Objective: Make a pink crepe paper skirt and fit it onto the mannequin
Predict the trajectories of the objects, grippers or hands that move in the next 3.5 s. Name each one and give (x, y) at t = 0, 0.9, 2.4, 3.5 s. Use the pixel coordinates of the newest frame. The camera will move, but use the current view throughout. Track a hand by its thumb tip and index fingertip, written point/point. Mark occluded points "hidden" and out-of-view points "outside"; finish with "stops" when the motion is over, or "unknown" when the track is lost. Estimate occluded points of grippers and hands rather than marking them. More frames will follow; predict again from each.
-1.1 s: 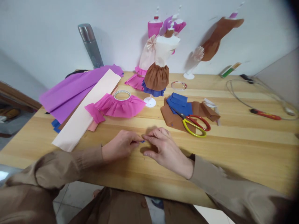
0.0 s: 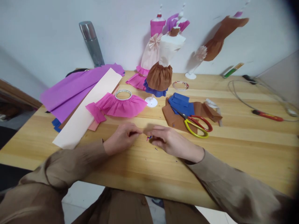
tiny blue paper scrap: (150, 138) (160, 143) (157, 140) hidden
left hand: (140, 134)/(143, 136) (140, 134)/(142, 136) (148, 140)/(156, 144) (146, 135)/(151, 138)
right hand: (152, 141)/(145, 138) (180, 123)/(181, 125) (155, 141)/(155, 142) (231, 104)/(226, 111)

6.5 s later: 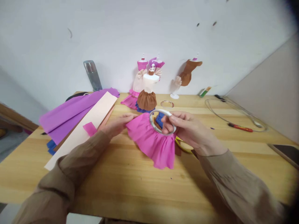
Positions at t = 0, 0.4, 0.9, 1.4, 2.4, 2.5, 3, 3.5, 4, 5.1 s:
pink pleated crepe paper skirt: (152, 141) (150, 129) (146, 151) (148, 154) (146, 144) (143, 144) (146, 155) (155, 165) (163, 161) (166, 142)
white tape roll: (163, 122) (166, 119) (158, 132) (147, 133) (137, 127) (137, 127) (135, 137) (136, 152) (138, 152) (142, 151)
right hand: (169, 117)/(164, 123) (172, 116)/(168, 118) (161, 133)/(161, 137) (160, 126)/(151, 128) (163, 117)/(156, 126) (163, 118)/(154, 126) (155, 132)/(154, 132) (148, 138)/(146, 138) (162, 137)/(151, 123) (163, 125)/(159, 110)

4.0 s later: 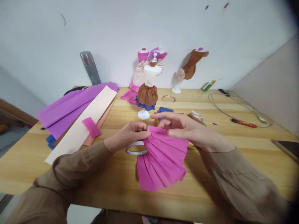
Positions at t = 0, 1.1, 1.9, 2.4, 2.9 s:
pink pleated crepe paper skirt: (162, 157) (167, 138) (164, 133) (160, 127) (156, 123)
white tape roll: (137, 148) (141, 146) stops
left hand: (157, 134)/(147, 138) (151, 127)/(147, 136) (149, 126)/(148, 132) (145, 120)/(148, 125) (142, 117)/(144, 125)
right hand: (162, 133)/(151, 118) (164, 120)/(160, 104) (166, 120)/(167, 126) (174, 112)/(172, 108) (153, 168)/(146, 166)

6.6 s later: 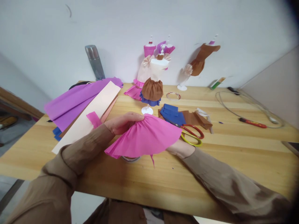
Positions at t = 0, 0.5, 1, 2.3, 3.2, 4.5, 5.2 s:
pink pleated crepe paper skirt: (145, 137) (159, 162) (153, 164) (159, 157) (161, 170) (165, 167) (167, 159)
mannequin with white top and brown and blue skirt: (154, 83) (154, 83) (154, 83) (156, 76) (149, 123) stops
left hand: (147, 117)/(148, 124) (160, 127)/(142, 133) (157, 148)/(143, 146) (160, 143)/(147, 144) (166, 154)/(148, 152) (167, 145)/(148, 147) (150, 138)/(149, 147)

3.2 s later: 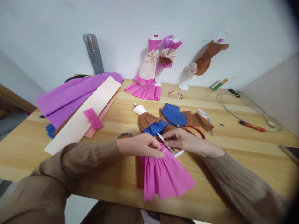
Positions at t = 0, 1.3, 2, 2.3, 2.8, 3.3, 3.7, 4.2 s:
pink pleated crepe paper skirt: (164, 174) (169, 171) (169, 163) (162, 167) (162, 198) (171, 178) (169, 164) (163, 161)
white tape roll: (125, 137) (125, 137) (125, 137) (132, 146) (118, 169) (121, 155) (132, 154) (132, 154)
left hand: (170, 158)/(150, 154) (171, 148)/(150, 149) (153, 139)/(150, 148) (133, 156)/(131, 159) (112, 171)/(108, 176) (135, 152)/(131, 151) (143, 150)/(134, 150) (143, 141)/(132, 146)
right hand: (161, 146)/(163, 150) (167, 144)/(171, 148) (171, 144)/(174, 148) (168, 160)/(174, 166) (182, 169)/(183, 174) (174, 144)/(178, 147) (168, 133)/(173, 135) (164, 135)/(167, 136)

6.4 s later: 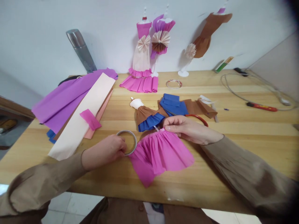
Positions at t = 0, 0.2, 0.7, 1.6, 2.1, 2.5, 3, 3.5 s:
pink pleated crepe paper skirt: (160, 154) (159, 156) (160, 155) (164, 145) (159, 143) stops
white tape roll: (126, 142) (125, 144) (135, 140) stops
left hand: (121, 152)/(119, 158) (124, 148)/(118, 155) (151, 124)/(151, 120) (145, 118)/(145, 121) (145, 119)/(145, 123) (147, 120)/(146, 124) (148, 120)/(148, 125) (146, 122)/(148, 120)
right hand: (163, 129)/(167, 131) (163, 128)/(167, 130) (164, 129)/(168, 130) (163, 124)/(167, 127) (159, 120)/(164, 122) (159, 117)/(169, 116) (163, 118)/(162, 113) (159, 116)/(160, 115)

